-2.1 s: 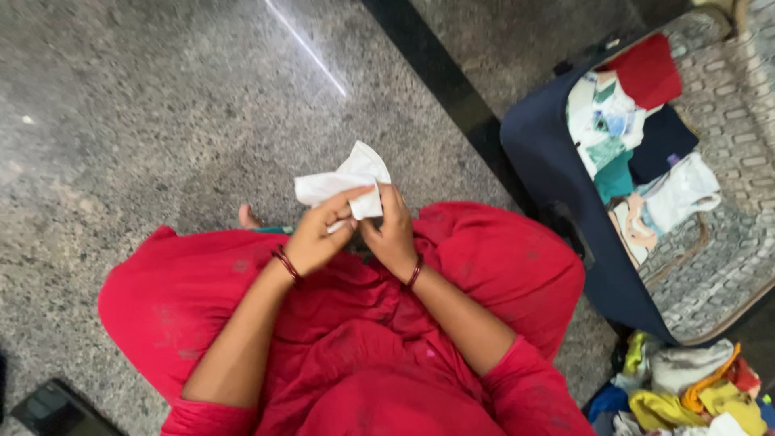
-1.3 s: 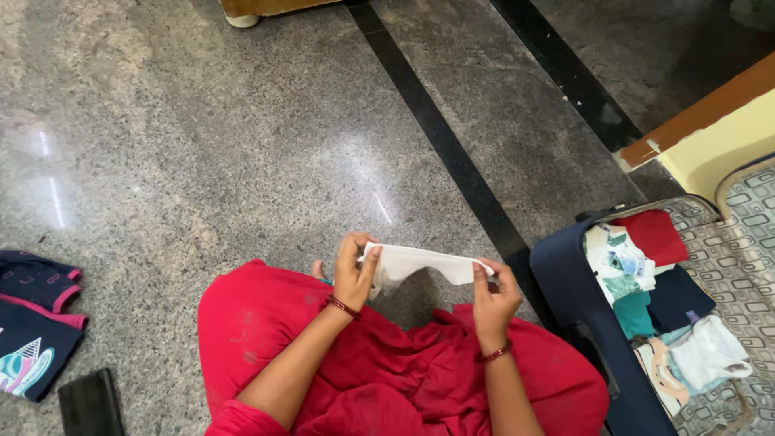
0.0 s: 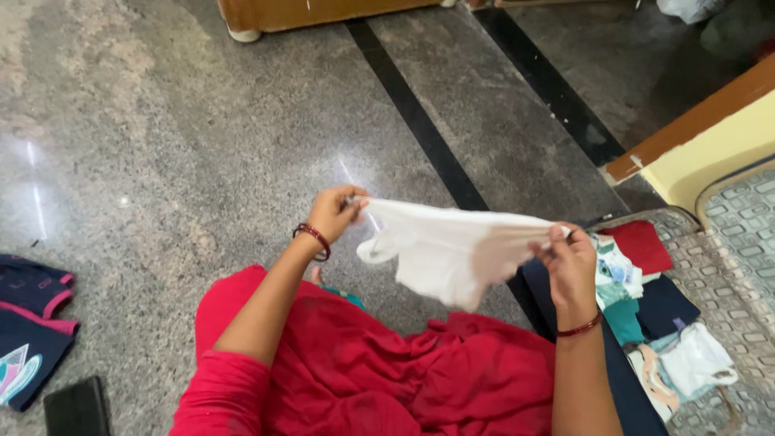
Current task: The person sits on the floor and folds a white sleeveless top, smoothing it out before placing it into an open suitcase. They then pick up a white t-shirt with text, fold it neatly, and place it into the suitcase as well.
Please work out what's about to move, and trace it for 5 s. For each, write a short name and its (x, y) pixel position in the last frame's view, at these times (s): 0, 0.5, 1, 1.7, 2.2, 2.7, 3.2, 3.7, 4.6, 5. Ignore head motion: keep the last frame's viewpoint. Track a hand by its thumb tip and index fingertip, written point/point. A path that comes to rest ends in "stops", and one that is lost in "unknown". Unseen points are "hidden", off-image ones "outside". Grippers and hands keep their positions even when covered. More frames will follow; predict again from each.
white sleeveless top: (455, 248) (399, 215) (398, 236) (396, 245) (402, 244) (403, 240) (402, 242) (401, 239) stops
left hand: (366, 202)/(371, 198) (310, 237)/(318, 235) (329, 260)/(334, 242) (331, 219)/(347, 210) (336, 228)/(334, 222) (350, 211)/(352, 205) (339, 216)/(337, 201) (337, 219)/(341, 204) (338, 214)/(338, 198) (327, 212)/(329, 201)
right hand: (558, 226)/(555, 225) (461, 267)/(460, 262) (435, 281)/(449, 285) (444, 227)/(453, 221) (454, 216)/(459, 214) (455, 217)/(461, 214) (456, 217)/(461, 213) (452, 215)/(458, 206) (426, 220)/(433, 205) (427, 220)/(434, 205)

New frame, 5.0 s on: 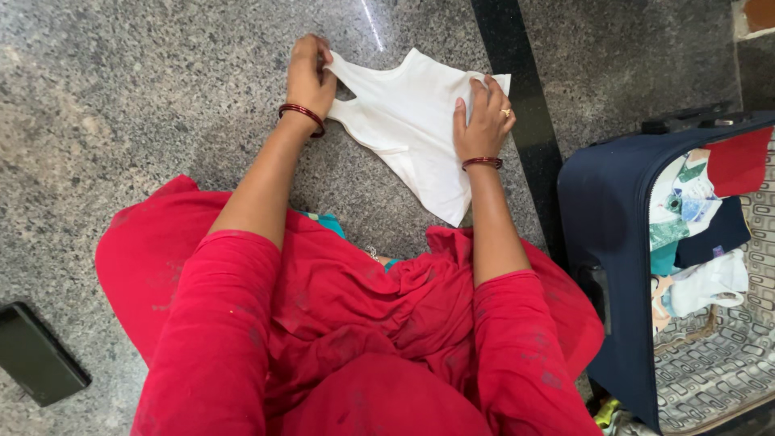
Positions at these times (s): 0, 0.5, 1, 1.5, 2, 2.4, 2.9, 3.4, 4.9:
white sleeveless top: (419, 121) (418, 115) (413, 124) (410, 123) (410, 123) (404, 115) (410, 132) (431, 136) (420, 124)
left hand: (321, 71)/(324, 55) (320, 73)/(327, 65) (326, 78)/(327, 69) (323, 81)/(333, 63) (327, 85)/(334, 67) (330, 78)/(328, 69) (328, 91)/(327, 77) (360, 126)/(364, 84) (339, 139)/(347, 119)
right hand: (460, 102)/(475, 80) (460, 95)/(471, 66) (410, 68)/(411, 59) (412, 66)/(417, 63) (417, 62)/(422, 58) (412, 78)/(427, 53) (433, 112)/(466, 82) (443, 170)/(459, 159) (422, 204)/(427, 200)

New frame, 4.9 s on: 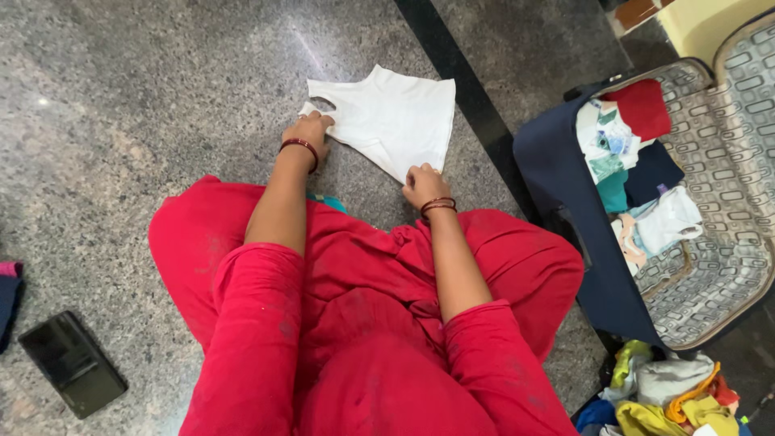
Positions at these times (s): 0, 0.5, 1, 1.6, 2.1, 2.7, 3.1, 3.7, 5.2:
left hand: (327, 144)/(330, 127) (349, 160)/(357, 131) (355, 162)/(355, 150) (354, 120)/(353, 106) (348, 145)/(349, 99) (321, 142)/(342, 107) (332, 160)/(336, 130) (358, 147)/(366, 137) (355, 146)/(362, 131)
right hand: (408, 186)/(411, 183) (420, 200)/(417, 184) (423, 185)/(423, 185) (429, 142)/(435, 133) (420, 165)/(447, 142) (426, 171)/(439, 155) (442, 166)/(442, 159) (428, 147)/(442, 146) (431, 136)/(442, 134)

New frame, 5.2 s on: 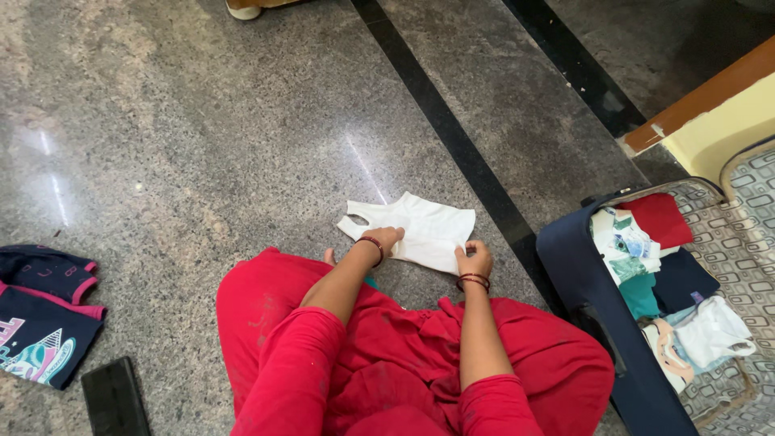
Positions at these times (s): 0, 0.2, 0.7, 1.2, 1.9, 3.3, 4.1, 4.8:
white sleeveless top: (419, 229) (419, 230) (420, 230) (418, 230) (420, 230) (421, 237) (405, 238) (392, 240)
left hand: (389, 251)/(396, 239) (389, 252)/(397, 239) (388, 246)/(398, 237) (386, 251)/(394, 237) (389, 248)/(398, 237) (387, 255)/(399, 238) (370, 263)/(385, 241) (380, 229)/(394, 207)
right hand: (456, 245)/(467, 243) (456, 245)/(467, 244) (448, 248)/(462, 250) (445, 249)/(457, 252) (447, 246)/(457, 246) (449, 263)/(469, 250) (417, 247)/(445, 230) (406, 228)/(420, 205)

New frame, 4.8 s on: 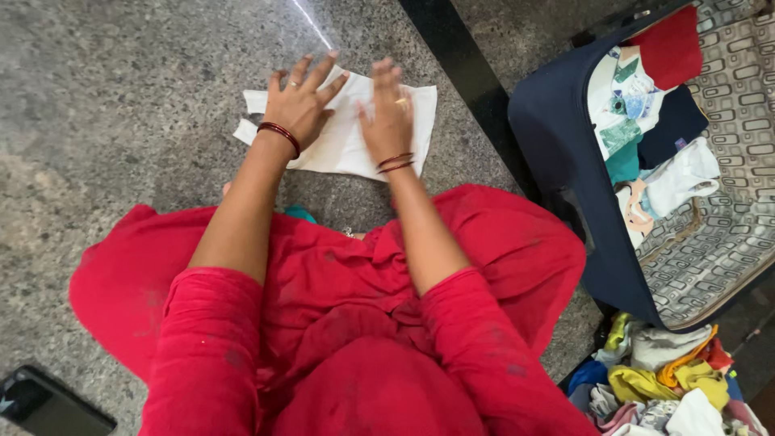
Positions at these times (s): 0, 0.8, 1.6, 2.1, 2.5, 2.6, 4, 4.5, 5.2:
white sleeveless top: (346, 126) (358, 127) (356, 127) (360, 124) (360, 123) (360, 122) (345, 143) (349, 149) (347, 138)
left hand: (326, 112)/(340, 76) (338, 129)/(333, 77) (339, 134)/(330, 79) (341, 132)/(329, 75) (340, 131)/(326, 73) (340, 128)/(326, 74) (317, 130)/(325, 115) (318, 157)/(326, 147) (351, 154)/(329, 105)
right hand: (362, 102)/(379, 65) (433, 90)/(444, 85) (387, 84)/(414, 59) (391, 93)/(429, 74) (407, 92)/(442, 75) (407, 92)/(441, 74) (426, 138)/(423, 135) (422, 159)/(419, 159) (422, 114)/(431, 126)

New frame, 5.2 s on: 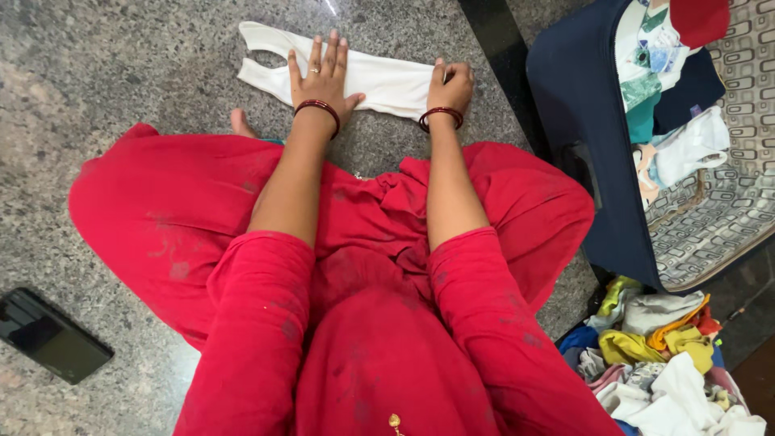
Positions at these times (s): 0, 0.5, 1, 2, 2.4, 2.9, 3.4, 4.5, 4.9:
white sleeveless top: (358, 80) (351, 74) (345, 73) (343, 72) (352, 75) (357, 73) (377, 73) (330, 48) (334, 39)
left hand: (362, 96)/(342, 40) (360, 94)/(338, 35) (362, 97)/(329, 24) (339, 65)/(290, 19) (255, 41)/(213, 25) (276, 68)/(231, 37) (383, 111)/(380, 70) (373, 109)/(349, 81) (303, 34)/(305, 32)
right hand: (438, 59)/(447, 74) (363, 56)/(385, 27) (396, 58)/(433, 36) (392, 61)/(429, 37) (427, 57)/(463, 51) (418, 79)/(437, 73) (443, 68)/(475, 47) (373, 54)/(397, 56) (352, 38)/(366, 42)

